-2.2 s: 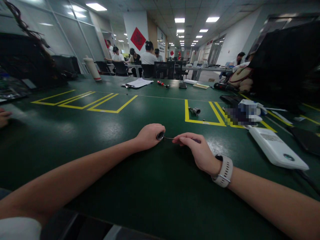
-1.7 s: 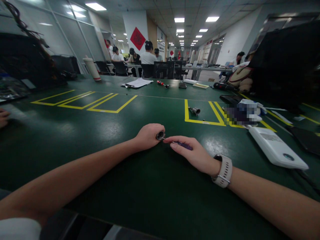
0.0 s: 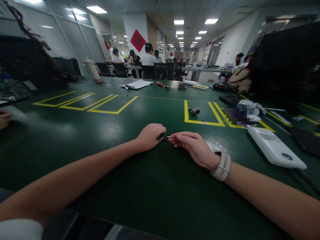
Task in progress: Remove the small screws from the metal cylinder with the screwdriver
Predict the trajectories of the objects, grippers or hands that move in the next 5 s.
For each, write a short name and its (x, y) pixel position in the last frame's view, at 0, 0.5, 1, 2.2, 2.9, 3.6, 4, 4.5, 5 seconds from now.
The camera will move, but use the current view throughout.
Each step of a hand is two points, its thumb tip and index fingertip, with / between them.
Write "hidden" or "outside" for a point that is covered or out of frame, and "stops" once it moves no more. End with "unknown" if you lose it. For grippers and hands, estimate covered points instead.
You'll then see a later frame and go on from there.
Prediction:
metal cylinder: (161, 137) (160, 135) (159, 133) (144, 115) (156, 127) (163, 135) (169, 142) (172, 148) (170, 148)
purple-handled screwdriver: (178, 138) (178, 139) (181, 138) (165, 166) (203, 152) (204, 169) (200, 177) (196, 177) (195, 174)
small dark screw: hidden hidden hidden hidden (180, 165) (183, 162) (177, 149) hidden hidden
left hand: (161, 136)/(162, 138) (160, 135)/(161, 137) (158, 132)/(160, 133) (153, 119)/(151, 112) (159, 132)/(160, 122) (165, 139)/(167, 128) (172, 145)/(174, 135) (175, 150)/(179, 141) (175, 148)/(177, 141)
right hand: (177, 136)/(171, 136) (178, 136)/(173, 137) (178, 137)/(172, 139) (166, 176)/(158, 174) (200, 138)/(196, 156) (192, 161)/(194, 176) (192, 175)/(186, 172) (189, 175)/(183, 173) (189, 175)/(182, 171)

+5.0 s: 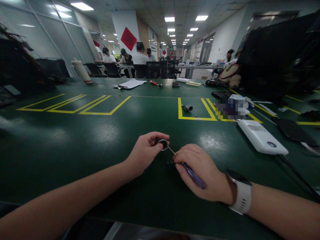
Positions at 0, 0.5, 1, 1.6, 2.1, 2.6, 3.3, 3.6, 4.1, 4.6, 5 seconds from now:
metal cylinder: (162, 145) (157, 127) (158, 129) (163, 136) (162, 135) (162, 136) (166, 143) (164, 145) (160, 135) (157, 126) (158, 129)
purple-handled screwdriver: (186, 167) (195, 151) (198, 163) (194, 161) (191, 151) (191, 164) (187, 168) (185, 169) (195, 158) (191, 158) (193, 173)
small dark screw: (171, 162) (171, 162) (177, 162) (170, 149) (170, 150) (174, 152) hidden hidden hidden hidden hidden
small dark screw: (167, 163) (167, 163) (167, 163) (167, 163) (167, 163) (167, 163) (167, 163) (167, 163) (167, 163) (167, 163) (174, 159)
left hand: (167, 144)/(169, 138) (159, 130)/(156, 123) (159, 133)/(159, 124) (166, 140)/(164, 132) (165, 138)/(163, 131) (166, 138)/(165, 129) (169, 145)/(171, 136) (168, 145)/(170, 138) (165, 139)/(161, 129) (158, 129)/(157, 122) (159, 132)/(159, 123)
right hand: (181, 168)/(174, 166) (187, 143)/(185, 157) (186, 156)/(188, 171) (184, 157)/(180, 161) (183, 147)/(180, 153) (184, 160)/(182, 165) (180, 164)/(171, 162) (179, 166)/(170, 164) (184, 153)/(180, 162) (181, 152)/(180, 165) (183, 165)/(185, 176)

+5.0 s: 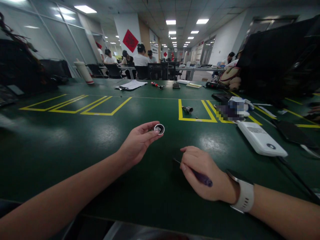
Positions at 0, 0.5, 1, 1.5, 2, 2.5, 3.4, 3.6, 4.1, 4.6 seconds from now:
metal cylinder: (159, 129) (168, 141) (168, 147) (167, 147) (167, 147) (162, 136) (142, 120) (141, 122) stops
purple-handled screwdriver: (193, 173) (192, 167) (189, 170) (189, 170) (187, 170) (188, 161) (162, 122) (160, 124) (160, 127) (159, 126)
left hand: (159, 132)/(159, 124) (169, 143)/(168, 135) (170, 146)/(171, 140) (170, 146)/(172, 139) (169, 146)/(171, 140) (166, 141)/(165, 131) (148, 124)/(144, 119) (149, 124)/(144, 123) (149, 124)/(144, 126) (150, 124)/(145, 126)
right hand: (183, 165)/(184, 176) (183, 164)/(177, 166) (182, 164)/(174, 165) (181, 165)/(173, 166) (180, 165)/(172, 166) (180, 161)/(174, 158) (157, 122)/(156, 124) (158, 122)/(154, 123) (152, 127)/(149, 129) (154, 125)/(149, 127)

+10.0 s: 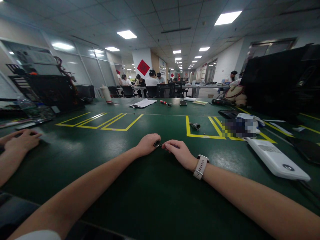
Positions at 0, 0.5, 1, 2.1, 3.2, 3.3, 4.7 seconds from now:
metal cylinder: (157, 143) (157, 144) (157, 144) (156, 143) (157, 136) stops
purple-handled screwdriver: (171, 145) (170, 145) (171, 145) (170, 144) (171, 132) stops
left hand: (157, 144)/(158, 145) (158, 144)/(158, 146) (158, 145)/(158, 146) (160, 145)/(158, 146) (160, 139)/(159, 140) stops
right hand: (165, 144)/(162, 147) (167, 142)/(163, 146) (169, 142)/(165, 146) (169, 140)/(165, 144) (166, 128)/(167, 133) stops

